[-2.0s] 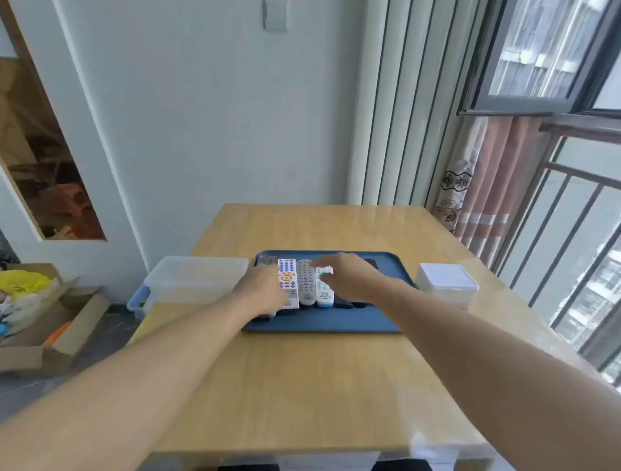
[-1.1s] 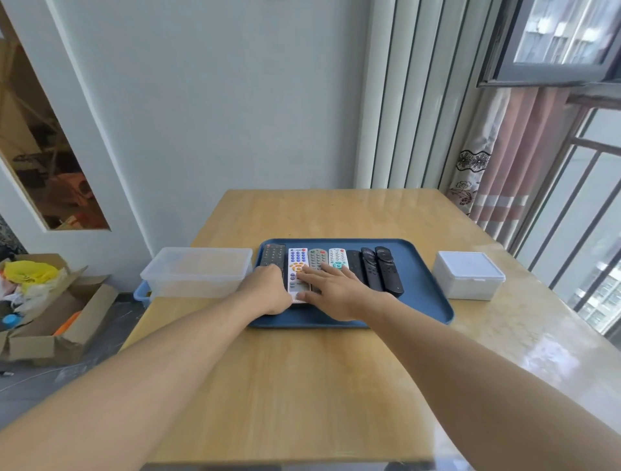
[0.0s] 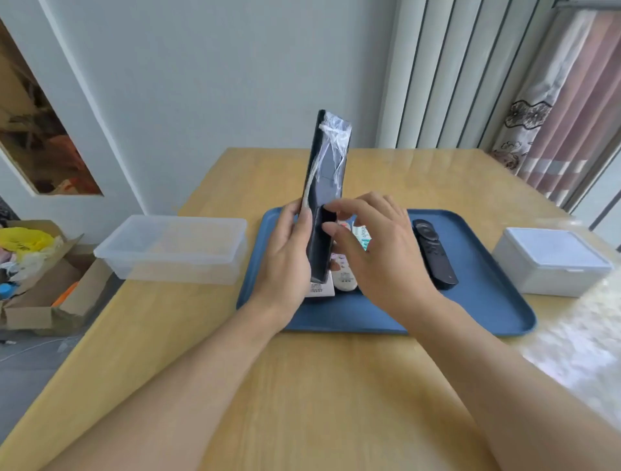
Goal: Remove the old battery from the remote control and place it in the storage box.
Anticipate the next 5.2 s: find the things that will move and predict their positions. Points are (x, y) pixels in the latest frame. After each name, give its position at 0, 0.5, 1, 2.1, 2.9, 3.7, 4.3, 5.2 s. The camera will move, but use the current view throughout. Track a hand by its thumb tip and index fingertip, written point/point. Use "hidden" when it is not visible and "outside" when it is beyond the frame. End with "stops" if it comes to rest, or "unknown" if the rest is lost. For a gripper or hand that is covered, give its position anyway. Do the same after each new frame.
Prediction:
black remote control in plastic wrap: (325, 194) (324, 204) (304, 203) (320, 214) (322, 227) (326, 229) (306, 210) (340, 204)
black battery cover: (321, 243) (337, 259) (359, 299) (354, 320) stops
blue and orange battery: hidden (312, 251) (296, 244) (315, 244) (319, 251) hidden hidden (371, 264)
blue and orange battery: hidden (321, 249) (306, 243) (323, 243) (327, 249) (327, 248) (326, 247) (346, 259)
left hand: (306, 209)/(326, 203) (306, 216)/(325, 217) (280, 216)/(305, 218) (299, 219)/(322, 213) (301, 225)/(340, 233) (292, 207)/(345, 225) (307, 230)/(315, 216) (340, 243)/(341, 212)
right hand: (331, 222)/(329, 206) (336, 239)/(347, 224) (358, 280)/(375, 292) (320, 269)/(311, 261) (326, 265)/(316, 271) (322, 264)/(313, 261) (347, 236)/(338, 242) (350, 242)/(359, 245)

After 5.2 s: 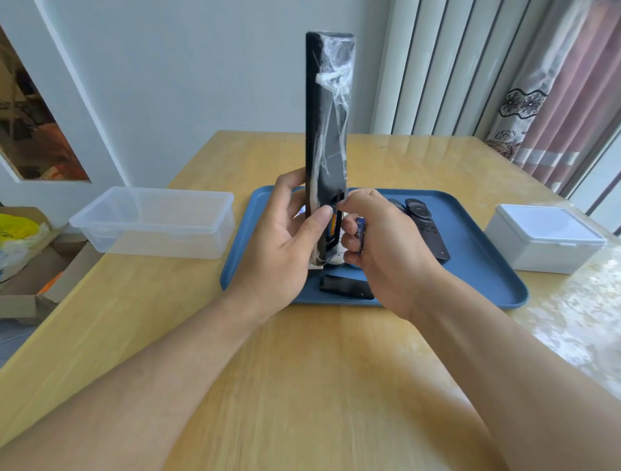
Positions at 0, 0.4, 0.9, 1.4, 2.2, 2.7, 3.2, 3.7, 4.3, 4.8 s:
black remote control in plastic wrap: (327, 160) (348, 166) (308, 166) (315, 167) (270, 216) (273, 230) (274, 228) (268, 242) stops
blue and orange battery: (360, 231) hidden hidden hidden (345, 230) (344, 227) (346, 230) hidden hidden hidden
blue and orange battery: (334, 223) (339, 217) (344, 209) (343, 214) (354, 229) (353, 227) (354, 229) hidden hidden hidden
clear plastic storage box with hinged lid: (155, 221) (155, 221) (155, 221) (155, 221) (155, 221) (155, 221) (155, 221) (155, 221) (173, 221) (192, 213)
left hand: (328, 207)/(330, 174) (341, 222)/(345, 188) (318, 204)/(316, 181) (320, 202)/(316, 175) (267, 233)/(273, 222) (261, 245)/(255, 222) (256, 253)/(253, 205) (205, 187)/(207, 152) (83, 184)/(85, 197) (91, 208)/(81, 200)
right hand: (339, 209)/(349, 212) (355, 218)/(364, 215) (331, 203)/(336, 197) (330, 206)/(338, 206) (331, 228)/(329, 213) (334, 226)/(324, 211) (336, 221)/(327, 216) (305, 193)/(283, 197) (190, 226)/(186, 230) (175, 162)/(172, 146)

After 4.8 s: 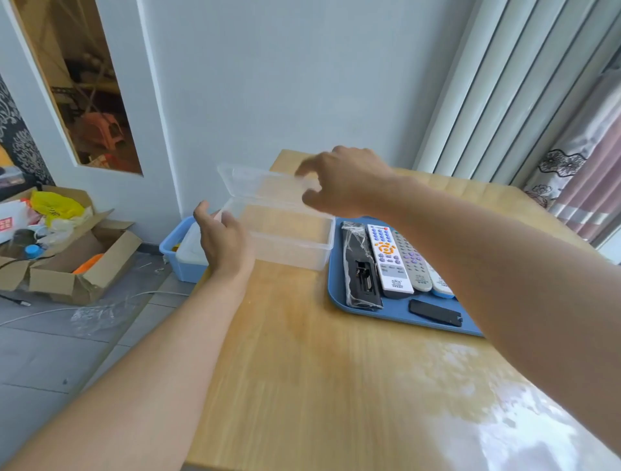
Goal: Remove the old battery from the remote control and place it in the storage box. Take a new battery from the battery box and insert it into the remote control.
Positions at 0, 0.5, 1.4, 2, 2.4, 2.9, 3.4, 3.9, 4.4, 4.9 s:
clear plastic storage box with hinged lid: (279, 225) (280, 230) (262, 223) stops
white battery box with hinged lid: (603, 293) (603, 293) (603, 293) (603, 293) (603, 293) (585, 288) (602, 293) (603, 294) (595, 290) (595, 290)
left hand: (219, 212)/(205, 203) (220, 224)/(219, 206) (229, 205)/(208, 197) (404, 238)/(403, 218) (575, 297)/(555, 239) (606, 318)/(566, 247) (596, 322)/(560, 243) (598, 321)/(616, 229) (603, 318)/(601, 248) (615, 320)/(609, 246)
right hand: (308, 187)/(299, 172) (308, 204)/(315, 205) (326, 220)/(304, 244) (468, 224)/(448, 230) outside/(586, 258) (620, 307)/(607, 291) outside/(598, 246) outside (596, 286)/(594, 283) (616, 294)/(606, 285)

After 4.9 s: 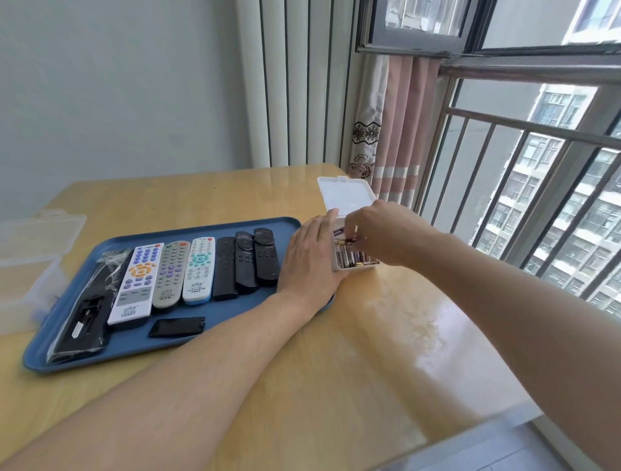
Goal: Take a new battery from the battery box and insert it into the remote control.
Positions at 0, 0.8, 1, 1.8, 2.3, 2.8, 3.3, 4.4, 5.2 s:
black remote control in plastic wrap: (93, 304) (93, 304) (93, 304) (96, 286) (76, 270) (129, 204) (169, 225) (123, 230) (142, 231)
black and gold battery: hidden hidden hidden (167, 244) (148, 237) (181, 223) (148, 262) (145, 266) (148, 278)
black and gold battery: hidden hidden hidden (198, 251) (200, 253) (202, 254) (204, 256) (202, 270) (198, 281)
left hand: (356, 267)/(332, 204) (342, 262)/(316, 207) (340, 261)/(314, 213) (90, 321)/(71, 320) (88, 312)/(52, 294) (162, 258)/(131, 231) (195, 300)/(188, 251) (144, 254)/(151, 230) (160, 271)/(165, 239)
right hand: (352, 244)/(348, 238) (366, 242)/(356, 255) (361, 237)/(348, 255) (171, 237)/(167, 236) (142, 232)/(152, 233) (177, 217)/(188, 204) (158, 259)/(161, 251) (150, 282)/(159, 267) (143, 292)/(158, 272)

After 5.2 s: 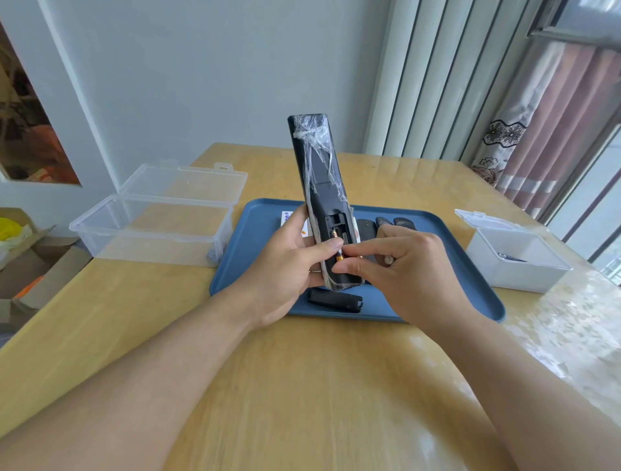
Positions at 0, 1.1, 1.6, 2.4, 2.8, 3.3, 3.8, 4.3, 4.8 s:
black remote control in plastic wrap: (325, 197) (345, 212) (320, 194) (305, 197) (318, 207) (326, 211) (332, 218) (336, 218) (341, 225)
black and gold battery: (337, 245) (347, 263) (335, 243) (317, 238) (323, 244) (324, 252) (330, 254) (332, 257) (338, 266)
black and gold battery: (388, 260) (397, 252) (396, 251) (378, 230) (364, 230) (355, 234) (361, 232) (345, 245) (354, 244)
left hand: (339, 240)/(344, 210) (346, 246)/(360, 219) (330, 224)/(341, 203) (321, 230)/(322, 204) (329, 247)/(337, 219) (331, 225)/(348, 208) (332, 223)/(354, 216) (335, 224)/(356, 217) (343, 233)/(362, 223)
right hand: (339, 259)/(340, 241) (336, 255)/(376, 256) (344, 251)/(351, 253) (374, 233)/(366, 218) (362, 238)/(359, 227) (360, 232)/(366, 225) (368, 226)/(362, 213) (352, 242)/(361, 241) (346, 249)/(357, 224)

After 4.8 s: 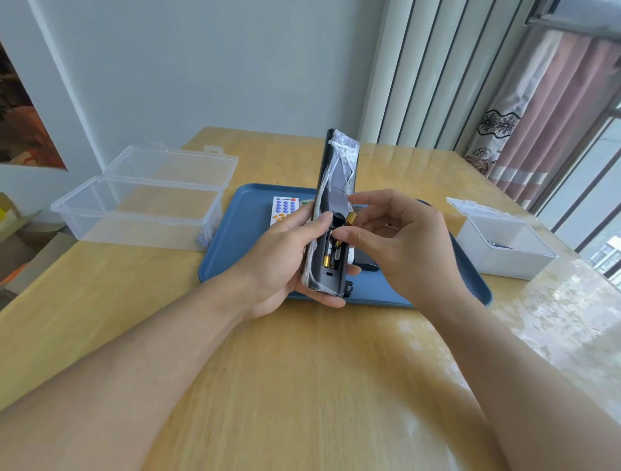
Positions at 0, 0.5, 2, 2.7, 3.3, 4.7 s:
black remote control in plastic wrap: (332, 209) (334, 211) (268, 172) (311, 178) (327, 194) (335, 198)
black battery cover: (348, 288) (348, 288) (322, 285) (339, 229) (350, 212) (340, 238)
black and gold battery: (328, 251) (329, 251) (280, 208) (307, 227) (324, 245) hidden
black and gold battery: (344, 228) (338, 249) (288, 207) (314, 217) (331, 246) hidden
left hand: (334, 217)/(353, 207) (334, 217)/(356, 213) (270, 178)/(286, 176) (310, 187)/(325, 171) (330, 209)/(349, 192) (322, 199)/(352, 196)
right hand: (337, 233)/(348, 208) (338, 226)/(346, 230) (321, 273)/(335, 269) (337, 232)/(339, 214) (362, 203)/(371, 189) (340, 226)/(358, 204)

